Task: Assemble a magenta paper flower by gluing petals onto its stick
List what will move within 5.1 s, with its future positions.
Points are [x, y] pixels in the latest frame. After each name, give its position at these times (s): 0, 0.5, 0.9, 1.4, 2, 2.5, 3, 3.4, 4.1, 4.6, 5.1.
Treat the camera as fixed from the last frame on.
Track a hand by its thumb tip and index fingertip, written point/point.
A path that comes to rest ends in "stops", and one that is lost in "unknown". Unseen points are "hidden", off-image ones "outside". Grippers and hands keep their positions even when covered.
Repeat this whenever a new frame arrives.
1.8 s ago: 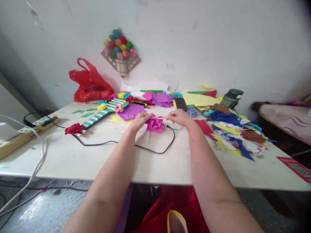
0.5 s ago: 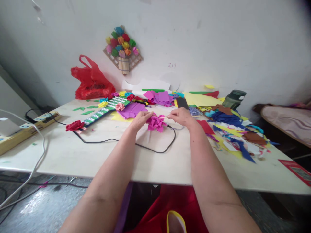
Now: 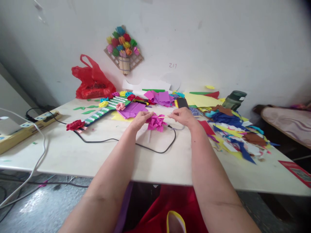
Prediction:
magenta paper flower: [156, 122] [154, 116] [155, 113] [159, 115] [155, 122] [155, 121] [154, 120] stops
thin wooden stick: [164, 117] [170, 113] [170, 103] [171, 102] [165, 109] [164, 110] [164, 109] [172, 113] [164, 104] stops
left hand: [156, 112]/[155, 118] [149, 108]/[151, 111] [148, 109]/[151, 109] [152, 111]/[155, 109] [152, 110]/[152, 115] [152, 114]/[150, 117] [152, 113]/[150, 115] [149, 111]/[148, 113] stops
right hand: [168, 115]/[175, 121] [173, 108]/[177, 116] [167, 108]/[169, 115] [167, 111]/[170, 114] [162, 116]/[166, 119] [161, 115]/[165, 118] [162, 114]/[163, 118] [173, 113]/[173, 117] [166, 110]/[170, 116] [164, 111]/[170, 117] [166, 110]/[167, 116]

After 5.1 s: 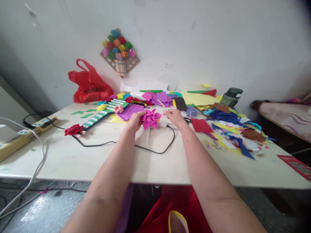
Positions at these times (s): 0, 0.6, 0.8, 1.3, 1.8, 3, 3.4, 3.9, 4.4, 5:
magenta paper flower: [151, 119] [154, 123] [155, 124] [155, 125] [155, 125] [154, 127] stops
thin wooden stick: [162, 106] [160, 115] [161, 116] [160, 118] [160, 120] [160, 121] hidden hidden hidden hidden
left hand: [147, 113]/[146, 114] [152, 116]/[149, 120] [153, 118]/[149, 122] [154, 119]/[149, 123] [154, 119]/[148, 123] [154, 119]/[152, 123] [154, 119]/[153, 122] [152, 119]/[151, 121] [151, 117]/[151, 119] [153, 119]/[151, 122]
right hand: [163, 110]/[165, 116] [161, 111]/[162, 117] [160, 113]/[163, 119] [158, 115]/[159, 119] [157, 116]/[154, 115] [157, 116]/[153, 116] [157, 119]/[153, 117] stops

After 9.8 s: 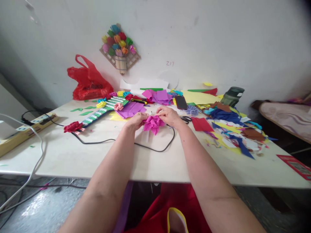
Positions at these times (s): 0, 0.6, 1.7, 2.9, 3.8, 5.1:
magenta paper flower: [154, 124] [153, 124] [154, 120] [152, 119] [153, 119] [147, 113]
thin wooden stick: hidden hidden hidden hidden [161, 112] [186, 128]
white hot glue gun: hidden hidden [161, 123] [161, 123] [161, 123] [154, 121]
left hand: [151, 119]/[150, 120] [152, 120]/[152, 120] [155, 118]/[153, 115] [154, 117]/[152, 114] [155, 117]/[152, 114] [147, 111]/[145, 109]
right hand: [158, 116]/[155, 118] [159, 118]/[155, 120] [159, 115]/[155, 115] [161, 113]/[158, 111] [162, 114]/[161, 116] [160, 126]/[156, 118]

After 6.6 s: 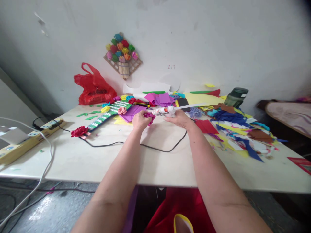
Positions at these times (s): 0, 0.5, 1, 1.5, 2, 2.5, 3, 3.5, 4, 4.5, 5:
magenta paper flower: [150, 118] [150, 118] [150, 118] [150, 118] [149, 117] [147, 115] [148, 113] [154, 116] [157, 119] stops
thin wooden stick: [192, 132] [192, 132] [192, 132] [192, 132] [192, 132] [192, 132] [192, 132] [185, 123] [179, 116] [174, 114] [172, 117]
white hot glue gun: [166, 111] [164, 112] [162, 113] [164, 113] [168, 109] [177, 106] [158, 123] [165, 126] stops
right hand: [164, 119]/[164, 116] [163, 120]/[162, 116] [162, 119]/[163, 115] [164, 120]/[164, 116] [165, 117]/[168, 118] [172, 112]/[173, 113] [162, 127]/[158, 121] [178, 125]/[175, 122] [183, 119]/[181, 118] [176, 114]/[179, 119] [175, 117]/[179, 121]

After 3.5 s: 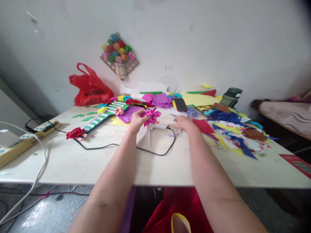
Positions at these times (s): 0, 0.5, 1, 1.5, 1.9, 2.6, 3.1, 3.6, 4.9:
magenta paper flower: [151, 116] [154, 120] [154, 121] [155, 121] [155, 121] [156, 122] stops
thin wooden stick: [182, 124] [175, 116] [170, 114] [168, 117] [168, 117] [167, 118] [167, 118] [168, 118] [168, 116]
left hand: [153, 115]/[149, 113] [155, 118]/[151, 115] [156, 120]/[152, 116] [157, 120]/[153, 117] [157, 120]/[153, 117] [156, 123]/[154, 119] [157, 123]/[154, 119] [156, 123]/[154, 119] [156, 123]/[158, 117]
right hand: [175, 125]/[173, 122] [180, 119]/[178, 118] [173, 114]/[176, 120] [172, 117]/[176, 121] [172, 117]/[176, 122] [169, 118]/[173, 122] stops

